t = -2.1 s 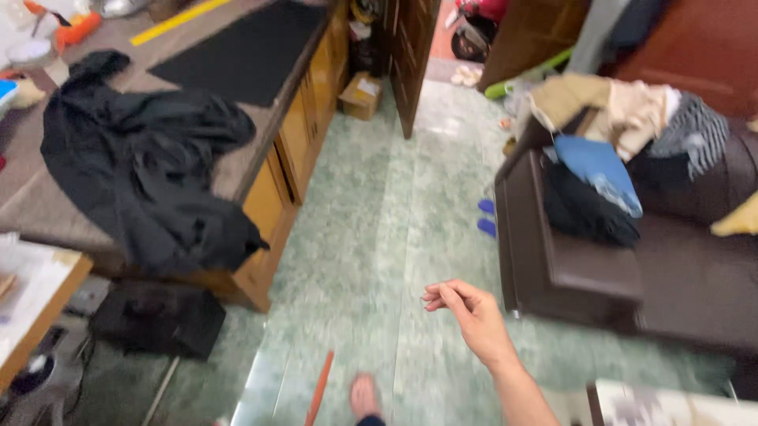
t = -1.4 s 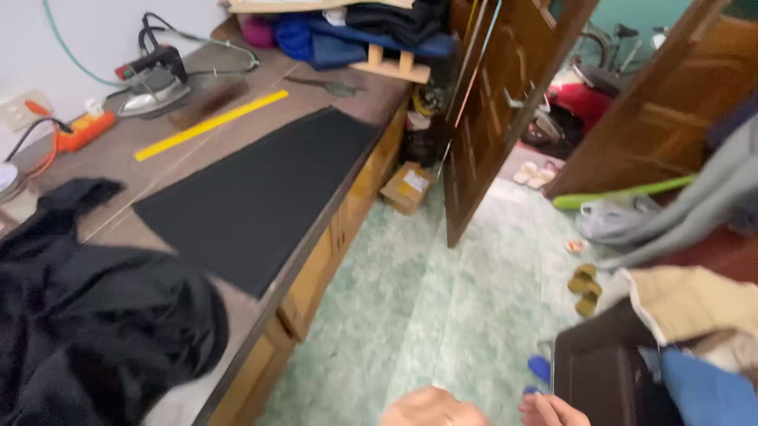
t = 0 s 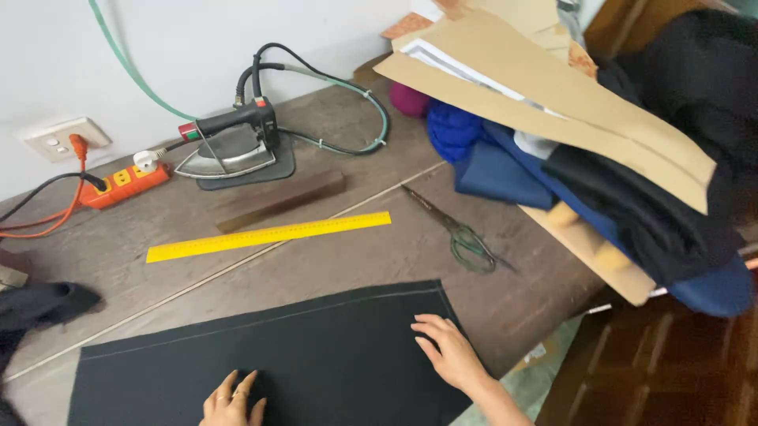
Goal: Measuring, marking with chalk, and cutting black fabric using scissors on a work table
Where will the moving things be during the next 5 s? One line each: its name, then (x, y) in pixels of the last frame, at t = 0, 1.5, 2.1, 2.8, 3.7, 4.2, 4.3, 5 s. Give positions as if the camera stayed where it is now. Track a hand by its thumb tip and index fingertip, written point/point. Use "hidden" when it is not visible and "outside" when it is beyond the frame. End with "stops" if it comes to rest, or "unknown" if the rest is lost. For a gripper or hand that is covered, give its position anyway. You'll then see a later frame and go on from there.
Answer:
black fabric panel with chalk lines: (267, 367) (285, 384) (283, 386) (282, 387) (292, 349) (281, 340) stops
left hand: (266, 400)/(254, 370) outside outside (248, 408)/(237, 401) (86, 401)/(67, 415) outside outside outside
right hand: (419, 337)/(412, 328) (487, 361)/(483, 359) (471, 340)/(482, 349) (458, 299)/(457, 293) (415, 251)/(420, 243) (363, 279)/(364, 276) (352, 262)/(353, 260) (348, 238)/(352, 226)

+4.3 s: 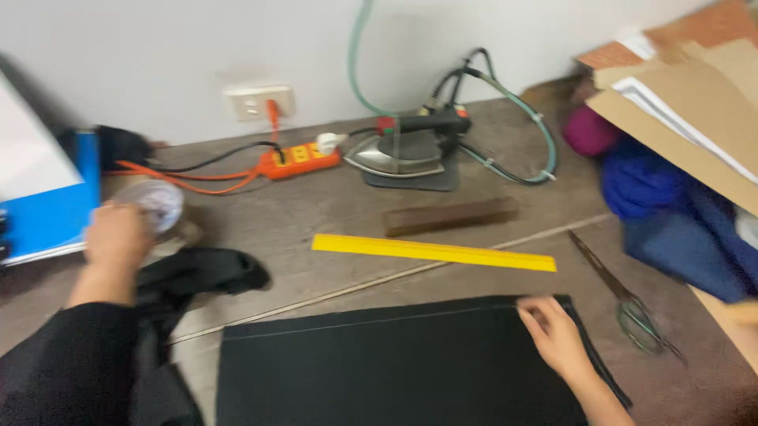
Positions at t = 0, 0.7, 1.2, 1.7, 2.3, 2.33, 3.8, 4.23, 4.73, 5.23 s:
yellow ruler: (434, 252) (414, 255) (451, 275) (551, 310) (581, 398) (576, 402) outside outside outside (562, 373)
white tailor's chalk: hidden hidden (517, 365) outside outside outside (655, 421) (653, 419) (649, 419) outside
left hand: (138, 225)/(144, 221) (139, 211)/(126, 208) (507, 366)/(509, 350) (560, 393)/(544, 376) (577, 418)/(559, 404) (574, 421)/(556, 399) outside/(577, 419) outside/(579, 420) outside/(574, 421) (547, 405)/(549, 368)
right hand: (522, 313)/(519, 309) (502, 278)/(511, 266) (537, 353)/(527, 339) outside outside outside (653, 421)/(649, 417) (650, 419)/(647, 417) (642, 417)/(641, 414) outside

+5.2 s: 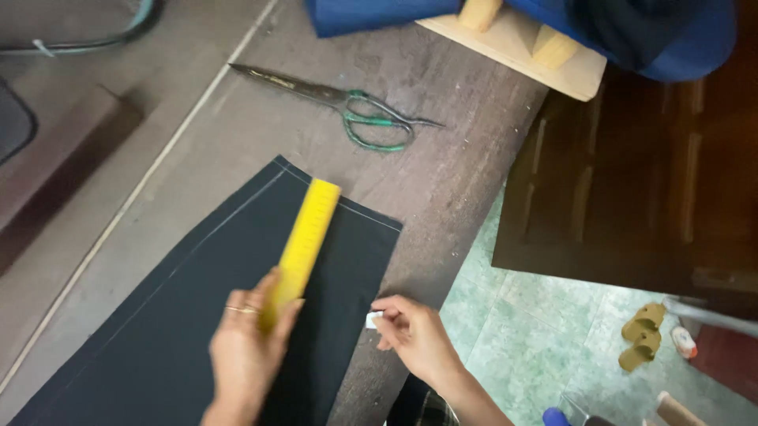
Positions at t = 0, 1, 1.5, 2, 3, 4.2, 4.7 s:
black fabric panel with chalk lines: (207, 325) (207, 325) (189, 397) (200, 384) (235, 354) (182, 383) outside
yellow ruler: (296, 260) (26, 328) stops
white tailor's chalk: (374, 319) (254, 130) (254, 130) (254, 130) (254, 130) (254, 130) hidden
left hand: (294, 308)/(272, 272) (142, 391)/(116, 362) unknown
right hand: (375, 319)/(371, 309) (296, 143)/(290, 134) (404, 225)/(387, 226) (373, 207)/(371, 207) (343, 233)/(360, 199) unknown

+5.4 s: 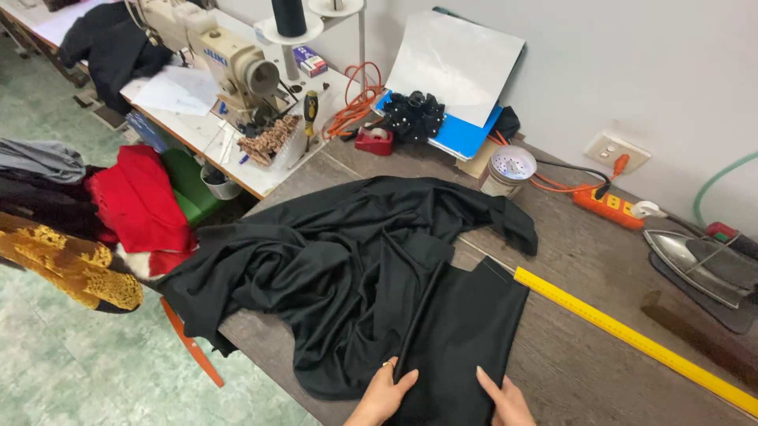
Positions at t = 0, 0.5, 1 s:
black fabric panel with chalk lines: (462, 337) (435, 350) (177, 306)
left hand: (415, 370)/(394, 360) (391, 357)/(375, 327) (160, 325)/(177, 330)
right hand: (481, 366)/(483, 374) (460, 386)/(452, 352) (170, 320)/(177, 307)

